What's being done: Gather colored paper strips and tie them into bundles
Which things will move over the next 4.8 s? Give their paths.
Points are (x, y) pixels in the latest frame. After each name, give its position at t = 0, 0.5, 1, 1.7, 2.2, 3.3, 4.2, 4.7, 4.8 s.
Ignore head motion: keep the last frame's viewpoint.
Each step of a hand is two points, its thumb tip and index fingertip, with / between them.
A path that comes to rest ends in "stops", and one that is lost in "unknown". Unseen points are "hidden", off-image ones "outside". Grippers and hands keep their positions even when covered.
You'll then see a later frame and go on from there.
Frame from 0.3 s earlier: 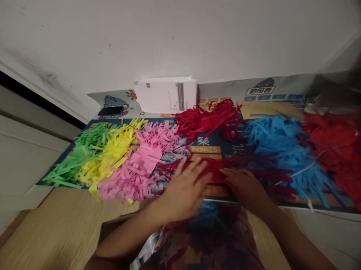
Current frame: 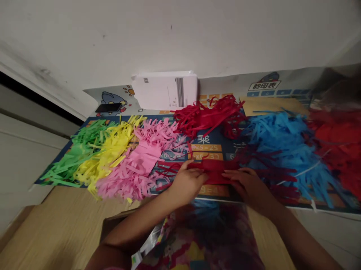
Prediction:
red fringed paper sheet: (215, 172) (217, 169) (217, 168) (221, 166) (220, 164) (215, 165) (217, 162) (213, 164) (214, 164)
left hand: (204, 180)/(209, 179) (204, 165)/(202, 163) (205, 164)/(203, 162) (211, 172)/(210, 169) (207, 167)/(208, 169) (205, 163)/(204, 162) (209, 165)/(208, 165) (202, 165)/(201, 167) (202, 164)/(200, 167)
right hand: (231, 181)/(222, 177) (228, 164)/(231, 171) (228, 165)/(233, 174) (234, 170)/(227, 167) (238, 168)/(232, 170) (228, 161)/(227, 163) (224, 163)/(224, 163) (227, 162)/(228, 165) (226, 161)/(227, 164)

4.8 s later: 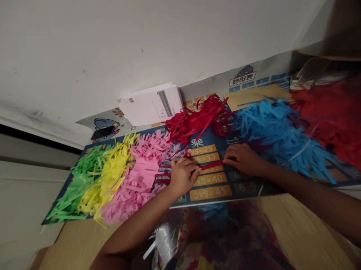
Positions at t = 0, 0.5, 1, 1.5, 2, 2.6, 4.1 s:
red fringed paper sheet: (212, 165) (210, 166) (213, 163) (212, 168) (212, 166) (217, 192) (196, 195)
left hand: (200, 168)/(199, 171) (198, 168)/(197, 171) (211, 168)/(207, 170) (203, 172)/(203, 173) (203, 169)/(202, 170) (212, 192)/(214, 189) (192, 180)/(196, 187)
right hand: (223, 159)/(225, 161) (222, 160)/(222, 162) (218, 161)/(220, 163) (221, 162)/(223, 163) (219, 162)/(220, 162) (218, 188)/(217, 191) (226, 128)/(225, 131)

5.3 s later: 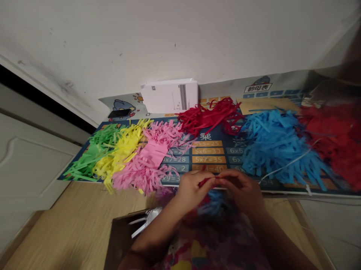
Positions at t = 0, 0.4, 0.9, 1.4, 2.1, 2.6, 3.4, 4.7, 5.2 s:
red fringed paper sheet: (208, 182) (210, 182) (206, 175) (209, 178) (205, 179) (220, 192) (201, 206) (208, 185) (204, 228)
white string: (290, 164) (290, 164) (290, 164) (290, 164) (286, 161) (248, 153) (224, 174) (215, 181) hidden
left hand: (213, 178)/(216, 182) (216, 182)/(218, 177) (214, 174)/(213, 173) (216, 175)/(217, 176) (220, 173)/(222, 176) (230, 173)/(225, 174) (216, 195)/(214, 199) (217, 184)/(211, 181) (219, 212)/(218, 213)
right hand: (220, 179)/(218, 178) (220, 180)/(219, 178) (218, 173)/(216, 172) (220, 177)/(215, 176) (332, 133)/(330, 137) (230, 163)/(229, 166) (240, 141)/(240, 146) (222, 169)/(222, 176) unknown

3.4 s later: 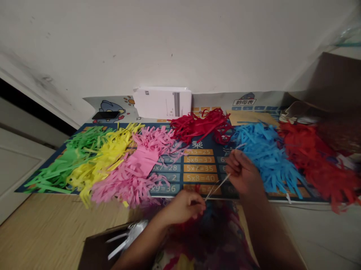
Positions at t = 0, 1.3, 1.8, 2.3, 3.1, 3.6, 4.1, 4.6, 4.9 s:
red fringed paper sheet: (193, 219) (201, 197) (194, 244) (191, 221) stops
white string: (219, 186) (209, 186) hidden hidden hidden hidden hidden hidden hidden
left hand: (209, 206)/(206, 210) (210, 195)/(204, 192) (210, 225)/(209, 225) (154, 163)/(155, 161) (156, 152)/(152, 153) (150, 154)/(148, 156) (149, 154)/(146, 153) stops
right hand: (233, 152)/(232, 157) (216, 180)/(215, 187) unknown

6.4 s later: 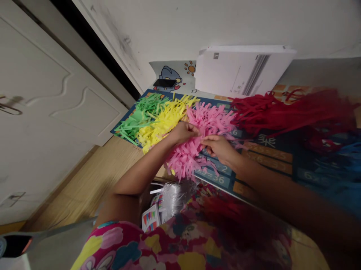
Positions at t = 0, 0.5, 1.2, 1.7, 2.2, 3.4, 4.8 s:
pink fringed paper sheet: (195, 143) (195, 140) (192, 133) (186, 136) (122, 65) (266, 174) (266, 170)
left hand: (201, 134)/(199, 136) (200, 130)/(196, 134) (194, 120)/(191, 124) (183, 128)/(183, 128) (117, 29)/(120, 29) (273, 190)/(280, 183) (253, 158)/(244, 157)
right hand: (198, 141)/(203, 144) (201, 142)/(203, 143) (199, 148)/(197, 149) (192, 152)/(191, 140) (197, 151)/(195, 148) outside (290, 170)/(291, 179)

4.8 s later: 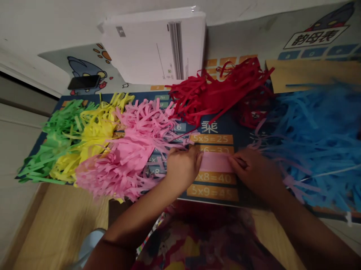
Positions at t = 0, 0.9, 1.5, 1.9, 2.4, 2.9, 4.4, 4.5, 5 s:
pink fringed paper sheet: (215, 160) (218, 160) (216, 157) (215, 156) (216, 156) (215, 156) stops
left hand: (200, 154)/(194, 155) (204, 168)/(204, 162) (196, 157)/(198, 158) (199, 153)/(196, 158) (200, 152)/(195, 152) (205, 164)/(202, 159) (196, 152)/(194, 154) (196, 151)/(192, 154) (209, 162)/(201, 159)
right hand: (231, 157)/(235, 163) (232, 168)/(223, 161) (231, 156)/(230, 160) (230, 154)/(235, 160) (230, 152)/(235, 157) (227, 163)/(228, 165) (231, 150)/(234, 154) (231, 150)/(235, 154) (224, 158)/(221, 162)

